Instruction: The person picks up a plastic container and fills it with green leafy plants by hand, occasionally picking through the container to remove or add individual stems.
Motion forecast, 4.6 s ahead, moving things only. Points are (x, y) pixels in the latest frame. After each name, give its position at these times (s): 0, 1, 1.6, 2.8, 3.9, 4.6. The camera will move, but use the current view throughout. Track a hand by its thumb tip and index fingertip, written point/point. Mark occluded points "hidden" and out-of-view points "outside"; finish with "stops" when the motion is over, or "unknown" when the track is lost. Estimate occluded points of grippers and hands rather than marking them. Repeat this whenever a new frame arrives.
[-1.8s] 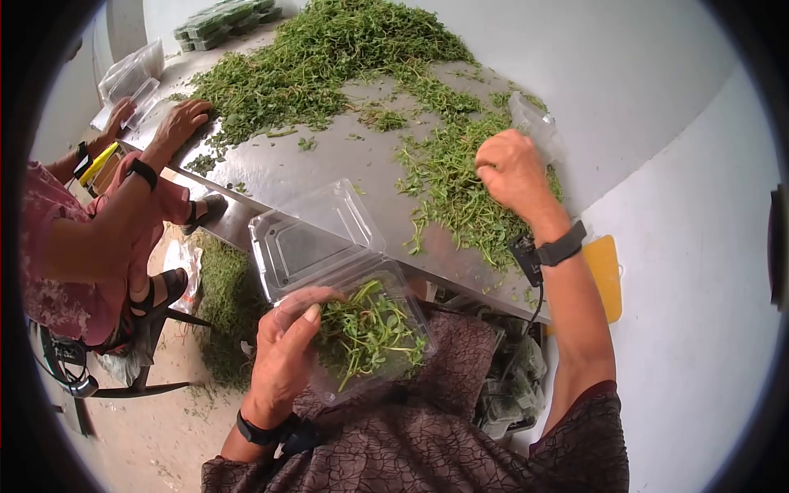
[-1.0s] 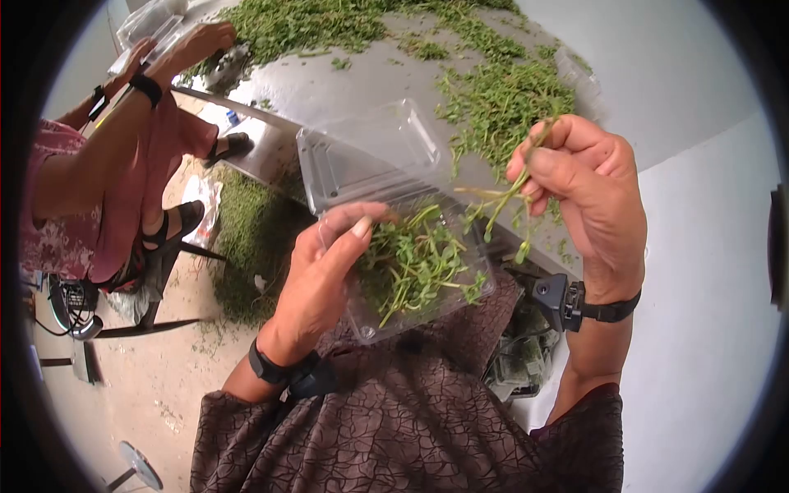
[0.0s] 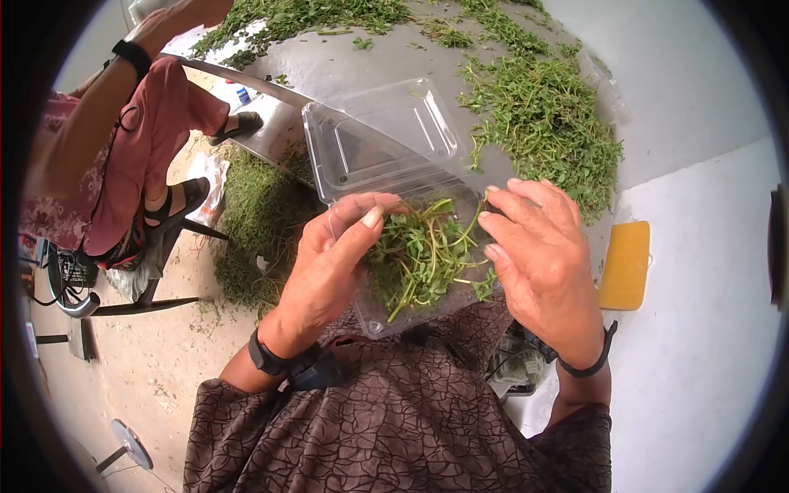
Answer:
clear plastic clamshell container: (402, 212) (396, 220) (401, 209) (413, 197) (416, 195) (407, 209)
small bunch of leafy greens: hidden hidden hidden (571, 111) (619, 74) (448, 234)
left hand: (379, 214)/(402, 202) (376, 219)/(400, 206) (367, 216)/(395, 210) (372, 199)/(399, 200) (375, 203)/(399, 199) (358, 185)/(402, 190)
right hand: (496, 251)/(495, 224) (446, 309)/(452, 259) (446, 290)/(459, 243) (571, 119)/(575, 107) (643, 92)/(635, 83) (503, 247)/(499, 222)

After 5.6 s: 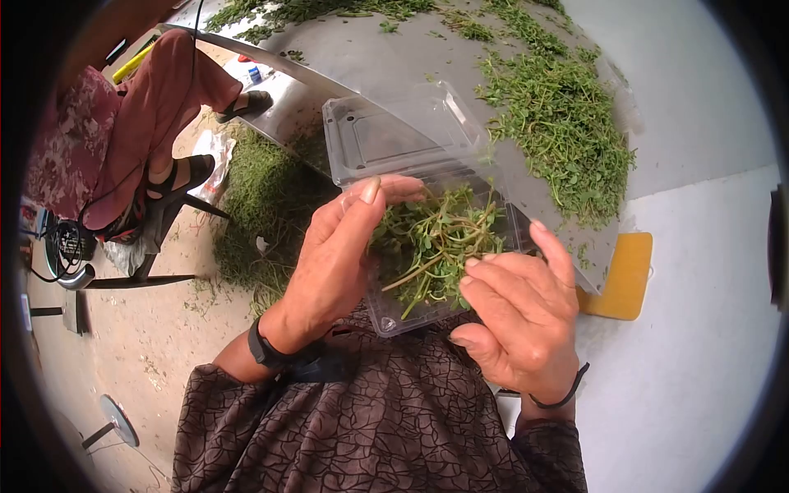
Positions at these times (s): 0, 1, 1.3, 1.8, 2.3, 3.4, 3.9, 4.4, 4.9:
clear plastic clamshell container: (422, 210) (417, 231) (410, 216) (423, 227) (434, 220) (431, 213) (411, 188) (404, 177) (411, 178)
left hand: (375, 185)/(417, 188) (379, 204)/(421, 204) (358, 196)/(412, 195) (366, 195)/(413, 196) (375, 198)/(421, 199) (385, 211)/(425, 211) (351, 190)/(395, 188) (347, 180)/(391, 179) (357, 180)/(397, 179)
right hand: (446, 335)/(470, 287) (392, 357)/(423, 300) (422, 368)/(446, 296) (452, 338)/(480, 289) (445, 380)/(465, 314) (474, 319)/(502, 242) (577, 204)/(591, 168) (565, 142)/(560, 136) (610, 117)/(608, 118)

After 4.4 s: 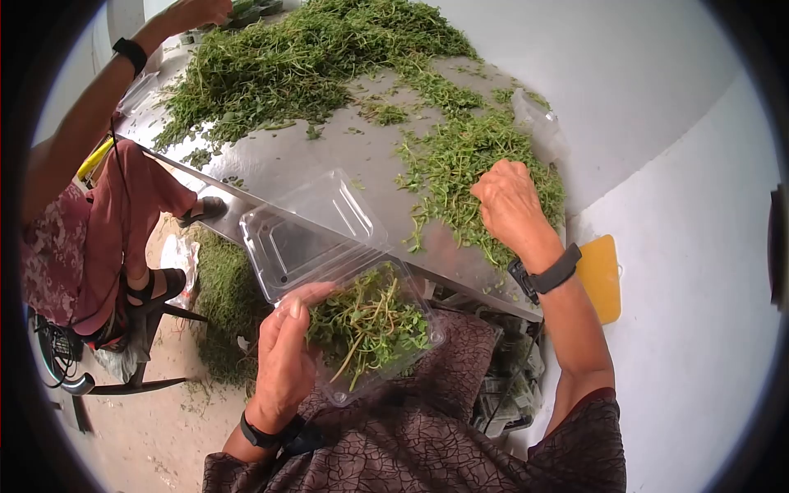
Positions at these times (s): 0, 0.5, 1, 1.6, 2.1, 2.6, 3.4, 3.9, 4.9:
clear plastic clamshell container: (343, 288) (349, 288) (357, 289) (358, 294) (362, 299) (355, 305) (350, 309) (358, 311) (367, 310)
handful of long-stemmed leafy greens: hidden hidden (515, 178) (520, 168) (491, 204) (407, 292) (364, 325) (362, 338) hidden
left hand: (297, 303)/(334, 291) (306, 301)/(339, 289) (312, 301)/(343, 289) (308, 301)/(341, 289) (319, 300)/(353, 290) (324, 303)/(357, 291) (320, 302)/(355, 292) (325, 298)/(362, 295) (334, 309)/(369, 302)
right hand: (489, 201)/(483, 197) (524, 165)/(522, 167) (517, 192)/(523, 170) (536, 172)/(543, 189) (529, 197)/(516, 205) (426, 296)/(412, 285) (400, 367)/(386, 349) (394, 385)/(375, 357) (377, 410)/(362, 372)

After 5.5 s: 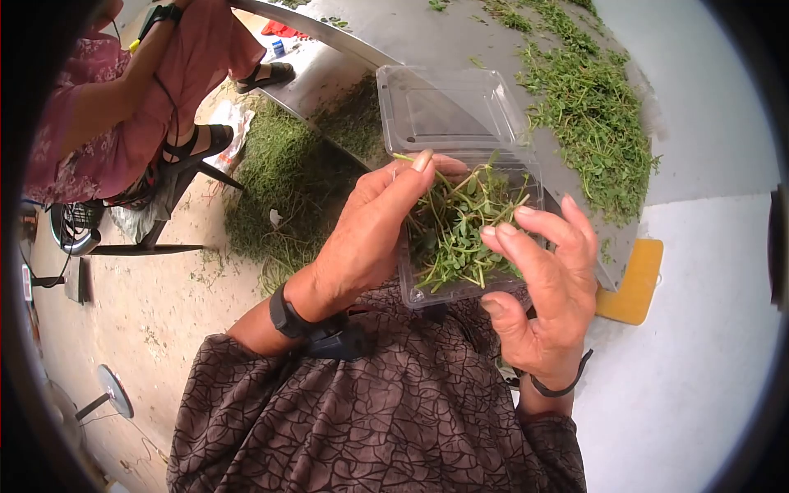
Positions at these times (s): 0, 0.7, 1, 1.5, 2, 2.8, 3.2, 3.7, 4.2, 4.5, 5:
clear plastic clamshell container: (462, 185) (467, 183) (469, 188) (471, 181) (468, 188) (461, 182) (464, 175) (454, 172) (446, 187) stops
single curved green stem: hidden hidden hidden (435, 185) (430, 194) (420, 201) (433, 200) (449, 200) (466, 199) stops
left hand: (428, 159)/(466, 172) (424, 153)/(464, 173) (431, 162)/(470, 182) (451, 196)/(467, 180) (452, 217)/(463, 184) (447, 237)/(463, 181) (454, 244)/(466, 185) (447, 227)/(460, 177) (431, 204)/(448, 174) (434, 209)/(447, 180) (434, 205)/(448, 184)
right hand: (476, 300)/(502, 231) (436, 309)/(451, 251) (469, 287)/(496, 215) (441, 273)/(469, 205) (447, 274)/(475, 198) (450, 248)/(465, 189) (436, 224)/(419, 197) (455, 202)/(431, 181) (510, 222)/(508, 206) (511, 222)/(508, 216) (502, 227)/(502, 215)

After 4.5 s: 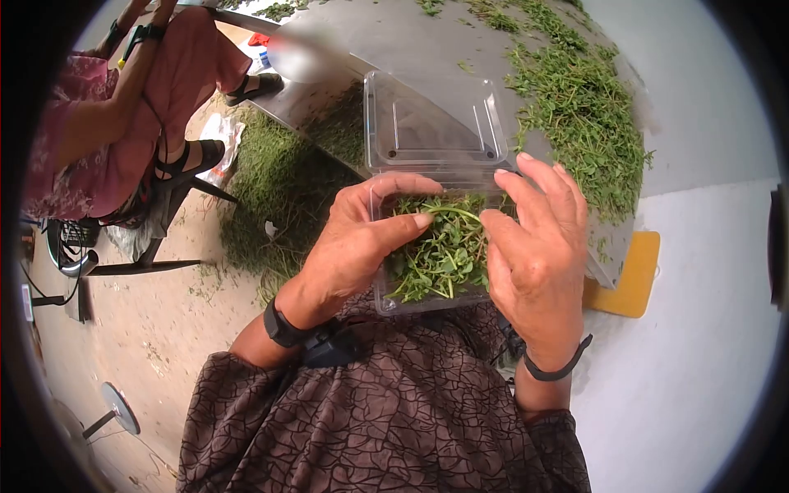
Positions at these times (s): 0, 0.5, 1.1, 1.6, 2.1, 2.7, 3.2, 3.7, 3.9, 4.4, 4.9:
clear plastic clamshell container: (439, 197) (437, 202) (452, 209) (472, 219) (488, 186) (489, 79) (496, 88) stops
single curved green stem: (454, 211) (452, 210) (425, 207) (428, 217) (444, 169) hidden hidden hidden hidden (482, 17) (511, 21)
left hand: (427, 221)/(440, 191) (427, 217)/(441, 194) (446, 223)/(458, 197) (453, 245)/(476, 202) (477, 194)/(483, 153) (456, 45)/(462, 31) (427, 40)/(437, 35) (458, 49)/(451, 40) (458, 46)/(448, 42) outside outside/(465, 4)
right hand: (504, 230)/(502, 224) (496, 235)/(496, 223) (526, 252)/(530, 228) (554, 277)/(586, 242) (555, 231)/(573, 207) (550, 119)/(560, 110) (557, 127)/(566, 118) (514, 125)/(525, 97) (499, 125)/(510, 104) (491, 127)/(503, 115) (534, 132)/(553, 107)

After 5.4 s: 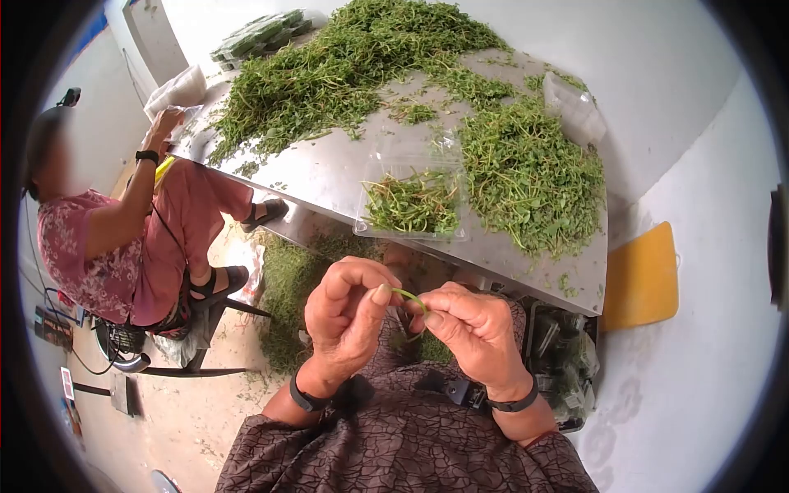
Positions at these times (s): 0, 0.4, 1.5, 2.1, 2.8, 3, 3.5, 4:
single curved green stem: (409, 297) (418, 316) (427, 306) (454, 287) hidden hidden hidden hidden
left hand: (383, 287)/(384, 285) (395, 302)/(395, 290) (414, 289)/(436, 293) (440, 273)/(463, 281) (348, 175)/(359, 168) (369, 206)/(369, 195) (389, 214)/(386, 202) (429, 236)/(426, 210)
right hand: (421, 323)/(414, 307) (437, 332)/(434, 324) (439, 303)/(426, 296) (460, 284)/(450, 274) (520, 259)/(507, 252) (506, 259)/(494, 256) (492, 261)/(485, 261) (490, 263)/(484, 261)

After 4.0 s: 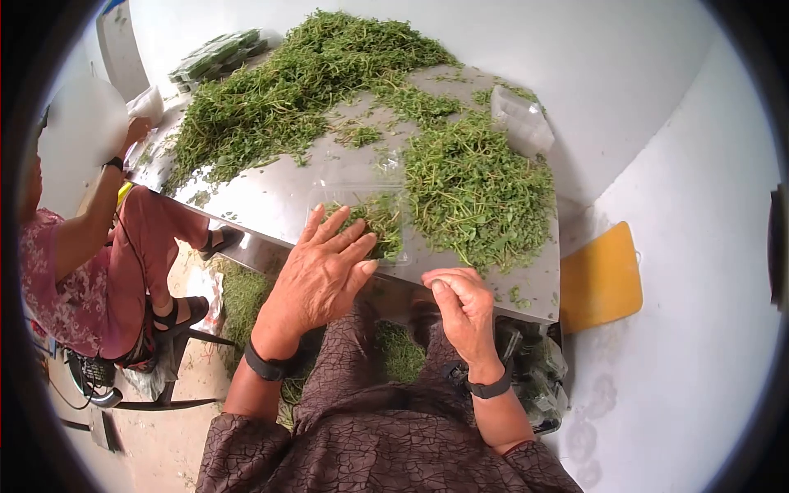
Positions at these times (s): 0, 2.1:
left hand: (373, 262)/(370, 235) (348, 338)/(341, 326)
right hand: (437, 283)/(431, 281) (472, 461)/(460, 454)

